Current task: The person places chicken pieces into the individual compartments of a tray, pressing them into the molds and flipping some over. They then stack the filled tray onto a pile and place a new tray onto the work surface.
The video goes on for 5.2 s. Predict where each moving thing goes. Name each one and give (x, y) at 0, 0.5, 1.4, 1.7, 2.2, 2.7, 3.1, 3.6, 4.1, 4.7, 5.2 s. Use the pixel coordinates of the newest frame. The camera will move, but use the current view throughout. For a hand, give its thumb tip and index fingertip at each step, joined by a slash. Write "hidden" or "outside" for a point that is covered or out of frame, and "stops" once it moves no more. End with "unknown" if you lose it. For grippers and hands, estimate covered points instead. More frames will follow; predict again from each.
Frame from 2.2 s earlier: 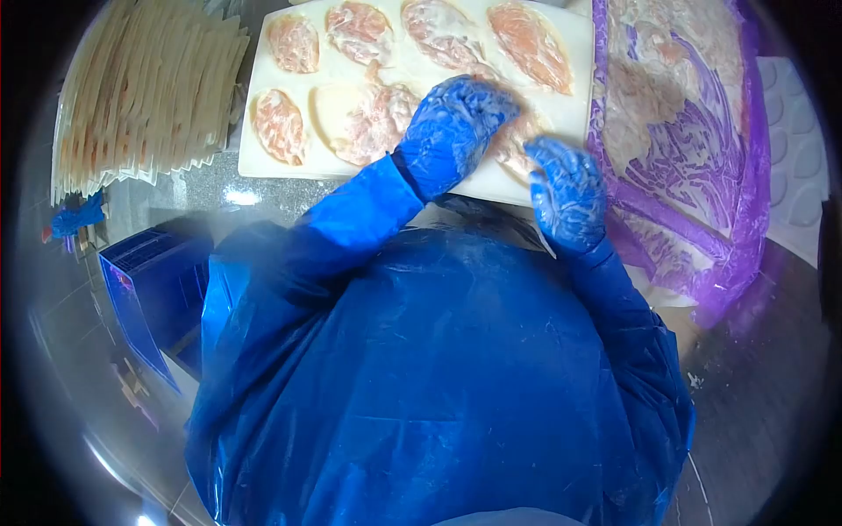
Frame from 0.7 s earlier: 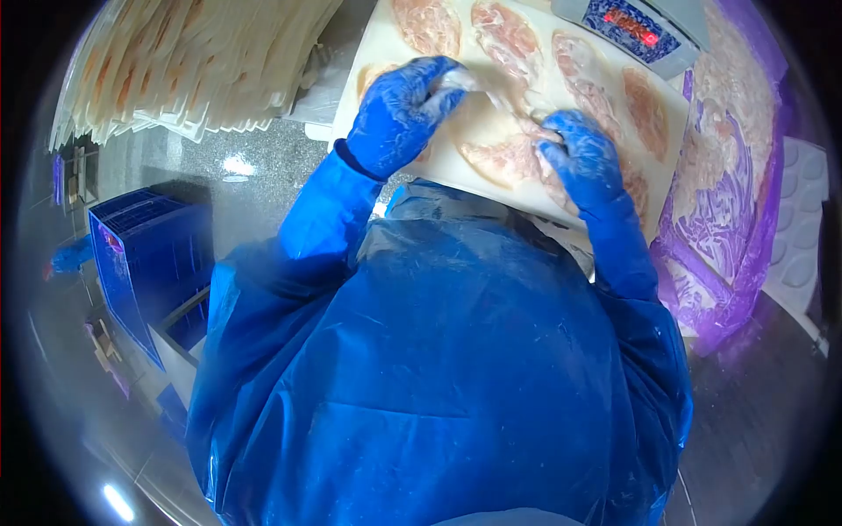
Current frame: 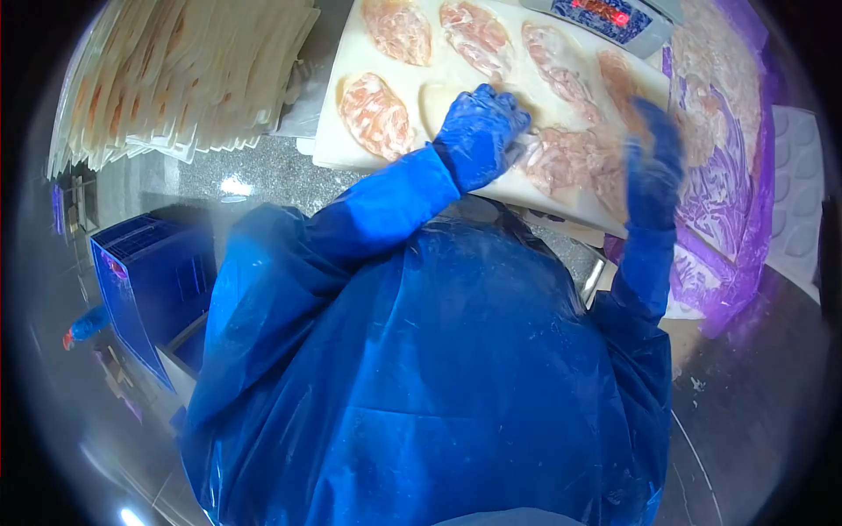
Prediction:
raw chicken piece: (518, 139) (470, 124) (454, 123) (453, 143) (470, 144) (469, 126) (480, 143) (455, 123) stops
raw chicken piece: (559, 160) (559, 160) (559, 160) (559, 160) (559, 160) (559, 160) (559, 160) (559, 160) (559, 160) (559, 139) (541, 130)
left hand: (522, 145)/(525, 113) (451, 183)/(472, 136) (449, 190)/(463, 134) (450, 129)/(469, 113) (447, 130)/(465, 105) (459, 139)/(460, 85) (483, 169)/(495, 112) (542, 46)/outside (514, 106)/(521, 85) (547, 140)/(551, 123) (517, 138)/(534, 131)
right hand: (630, 135)/(637, 104) (503, 111)/(485, 91) (491, 186)/(483, 164) (456, 154)/(475, 130) (514, 147)/(513, 124) (469, 178)/(470, 142) (614, 163)/(609, 136) (638, 175)/(635, 152) (599, 119)/(594, 109) (575, 155)/(578, 137) (571, 132)/(565, 111)

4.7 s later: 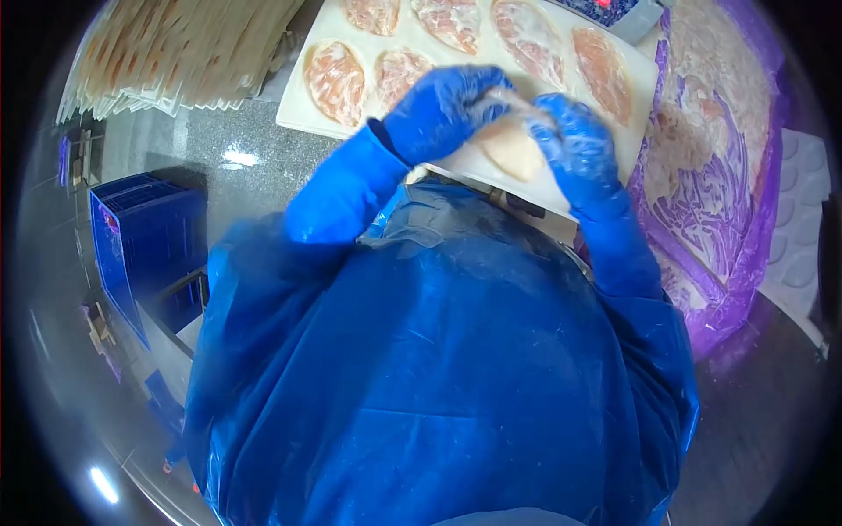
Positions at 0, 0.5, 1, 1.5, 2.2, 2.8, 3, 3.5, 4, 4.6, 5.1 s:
raw chicken piece: (510, 105) (497, 100) (516, 134) (505, 137) (494, 108) (488, 97) (492, 103) (492, 103) (492, 103) (471, 93) (497, 129)
raw chicken piece: (575, 154) (575, 154) (575, 154) (575, 154) (575, 154) (575, 154) (575, 154) (583, 155) (595, 175) (582, 151) (582, 176)
left hand: (493, 103)/(502, 88) (471, 107)/(491, 102) (512, 127)/(528, 77) (496, 130)/(511, 124) (514, 154)/(517, 143) (508, 170)/(538, 138) (535, 166)/(571, 145) (550, 169)/(571, 152) (596, 187)/(604, 156) (537, 144)/(572, 116) (572, 185)/(605, 144)
right hand: (531, 125)/(534, 105) (527, 100)/(520, 77) (545, 143)/(545, 118) (547, 163)/(551, 151) (590, 175)/(591, 165) (585, 178)/(595, 145) (563, 210)/(567, 174) (570, 190)/(580, 165) (609, 189)/(611, 171) (555, 220)/(561, 176) (570, 211)/(593, 161)

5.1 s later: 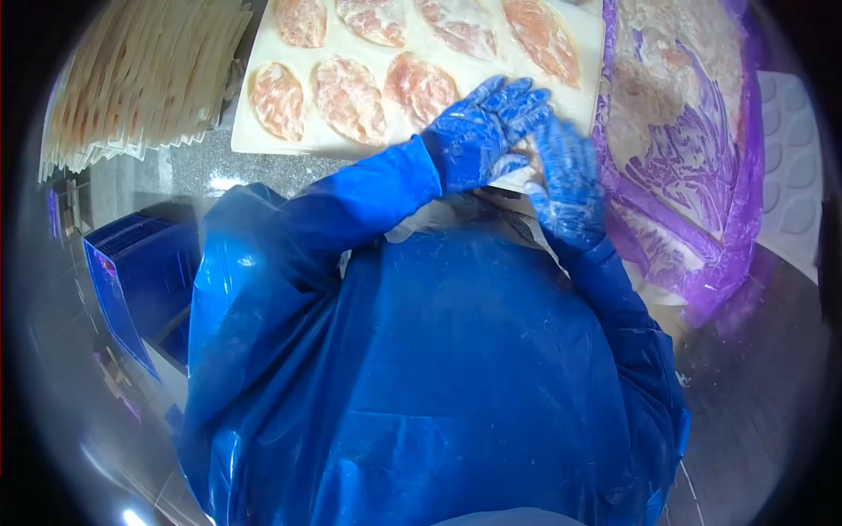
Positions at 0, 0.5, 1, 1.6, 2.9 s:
raw chicken piece: (531, 147) (528, 131) stops
left hand: (523, 158)/(550, 109) (454, 74)/(430, 15) (407, 73)/(400, 18) (430, 163)/(426, 104) (365, 140)/(354, 77)
right hand: (527, 185)/(540, 129) (530, 105)/(543, 41) (520, 30)/outside (421, 148)/(425, 77) (377, 135)/(376, 85)

